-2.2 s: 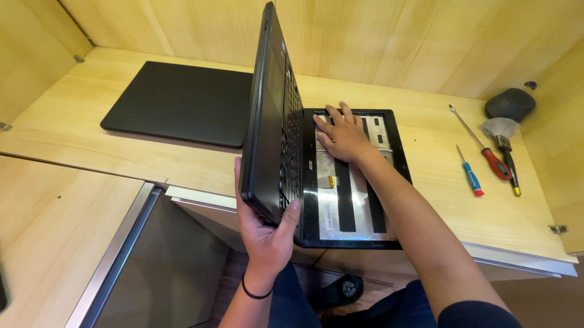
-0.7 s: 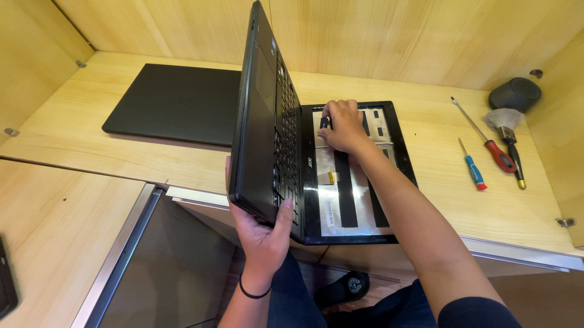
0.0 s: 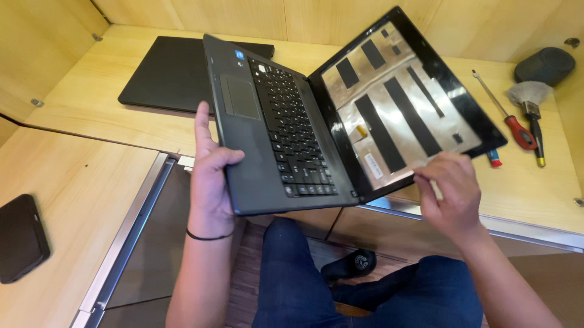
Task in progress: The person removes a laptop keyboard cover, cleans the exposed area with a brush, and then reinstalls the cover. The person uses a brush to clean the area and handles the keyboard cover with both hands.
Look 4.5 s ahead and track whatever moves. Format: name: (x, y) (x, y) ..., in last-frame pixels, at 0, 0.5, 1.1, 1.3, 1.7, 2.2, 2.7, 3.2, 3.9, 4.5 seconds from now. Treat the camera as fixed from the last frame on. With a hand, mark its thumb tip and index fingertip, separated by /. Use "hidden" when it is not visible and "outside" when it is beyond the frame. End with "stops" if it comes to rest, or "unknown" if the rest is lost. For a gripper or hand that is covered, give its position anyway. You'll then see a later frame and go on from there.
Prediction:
open dark gray Acer laptop: (301, 128) (343, 138) (366, 125) (369, 116) (357, 123) (374, 119) (379, 119) stops
wide black keycap: (385, 133) (442, 176) (446, 191) (457, 166) (458, 164) (463, 169) (361, 149) (342, 152) (313, 147) (312, 146)
left hand: (241, 157)/(205, 104) (324, 196)/(309, 179) (409, 194)/(408, 188) (429, 176)/(439, 194) (320, 207)/(329, 201) (321, 192)/(302, 158) (268, 129)/(265, 121) (230, 129)/(236, 123) (230, 131)/(238, 128) (232, 132)/(240, 126)
right hand: (416, 173)/(418, 172) (443, 173)/(442, 165) (451, 184)/(453, 179) (464, 157)/(461, 154) (468, 158)/(468, 153) (469, 164)/(471, 160) (361, 155)/(357, 141) (346, 154)/(339, 149) (318, 149)/(314, 148) (318, 150)/(313, 145)

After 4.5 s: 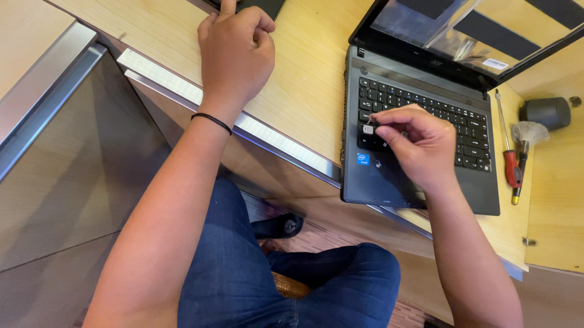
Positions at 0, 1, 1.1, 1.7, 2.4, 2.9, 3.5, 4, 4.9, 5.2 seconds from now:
wide black keycap: (373, 121) (411, 166) (414, 171) (431, 223) (430, 241) (393, 146) (368, 127) (367, 127) (370, 129) (373, 126)
left hand: (254, 39)/(272, 35) (418, 160)/(421, 154) (419, 166)/(420, 163) (431, 225)/(435, 224) (447, 247)/(438, 257) (241, 68)/(250, 62) (215, 67)/(224, 55) (216, 66)/(225, 58) (221, 67)/(230, 54) (317, 136)/(359, 114)
right hand: (377, 129)/(379, 121) (417, 164)/(415, 157) (422, 167)/(416, 161) (432, 229)/(433, 221) (435, 246)/(430, 234) (393, 153)/(398, 144) (374, 127)/(373, 130) (376, 136)/(367, 134) (391, 131)/(373, 135) (399, 137)/(378, 137)

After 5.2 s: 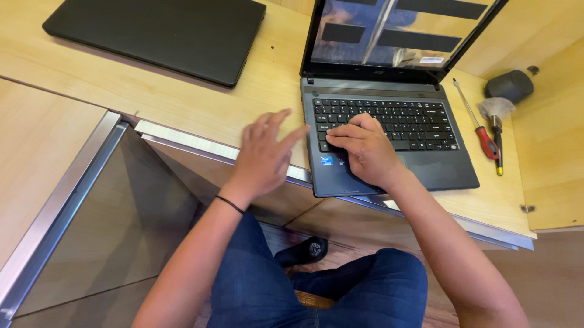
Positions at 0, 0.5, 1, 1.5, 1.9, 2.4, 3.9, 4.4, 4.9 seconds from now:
wide black keycap: (325, 136) (333, 135) (343, 127) stops
left hand: (282, 152)/(308, 129) (307, 147)/(330, 139) (308, 141)/(345, 127) (319, 137)/(343, 141) (350, 154)/(349, 142) (390, 172)/(368, 144) (402, 164)/(396, 137) (374, 155)/(372, 138) (372, 149)/(376, 135)
right hand: (346, 139)/(330, 143) (357, 136)/(343, 140) (366, 138)/(352, 138) (400, 140)/(391, 133) (468, 159)/(461, 149) (478, 166)/(475, 156) (405, 165)/(404, 141) (400, 157)/(403, 141) (384, 150)/(389, 137)

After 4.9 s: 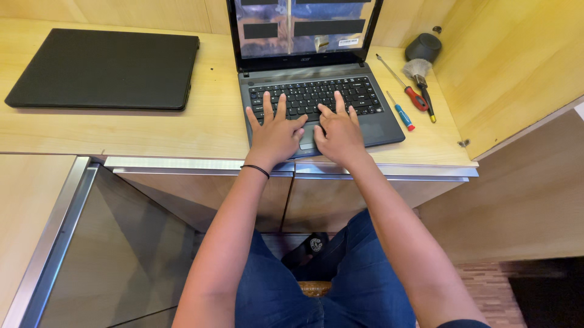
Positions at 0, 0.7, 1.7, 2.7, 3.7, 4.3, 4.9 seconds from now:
left hand: (302, 131)/(305, 119) (287, 135)/(302, 121) (299, 135)/(300, 121) (335, 125)/(340, 115) (337, 120)/(339, 114) (339, 115)/(339, 114) (340, 113)/(340, 112)
right hand: (317, 129)/(320, 117) (304, 134)/(305, 120) (355, 115)/(347, 112) (353, 126)/(350, 113) (375, 123)/(369, 119) (382, 121)/(374, 119) (381, 120)/(374, 119)

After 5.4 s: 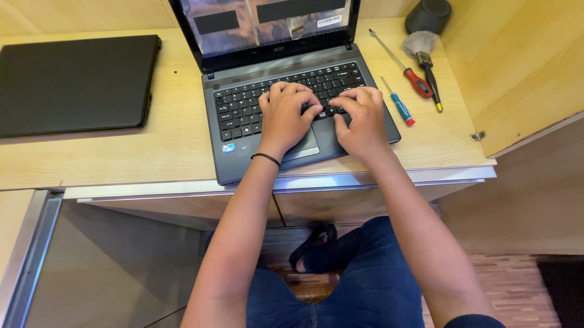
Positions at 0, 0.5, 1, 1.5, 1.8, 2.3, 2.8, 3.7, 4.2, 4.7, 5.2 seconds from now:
open dark gray Acer laptop: (290, 92) (290, 92) (290, 92) (290, 92) (290, 92) (284, 114) (284, 111) (281, 113) stops
small square black keycap: (323, 108) (327, 103) (323, 108) hidden hidden hidden (309, 114) (303, 120) stops
left hand: (318, 110)/(318, 109) (315, 110)/(316, 107) (319, 112)/(319, 108) (288, 93)/(289, 77) (184, 109)/(154, 92) (189, 101)/(182, 100) (187, 75)/(183, 75) (186, 71)/(179, 79) stops
right hand: (337, 116)/(332, 105) (335, 102)/(333, 98) (326, 106)/(324, 105) (359, 89)/(356, 92) (359, 86)/(357, 91) (352, 85)/(351, 87) (316, 111)/(313, 113) (308, 114)/(305, 119) stops

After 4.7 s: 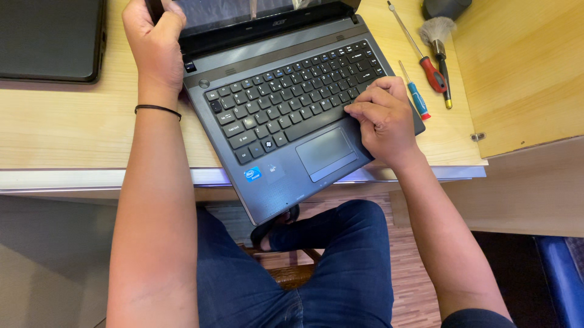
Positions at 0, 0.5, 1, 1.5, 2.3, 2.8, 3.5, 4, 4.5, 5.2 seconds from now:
left hand: (180, 13)/(174, 20) (180, 13)/(170, 21) (182, 21)/(175, 21) (183, 22)/(176, 25) stops
right hand: (352, 103)/(345, 111) (351, 104)/(345, 113) (365, 113)/(346, 113) (362, 115)/(347, 117) (377, 109)/(361, 111) (376, 115)/(354, 114) (366, 107)/(358, 110) (377, 111)/(356, 105) (372, 113)/(349, 114) (350, 122)/(343, 109)

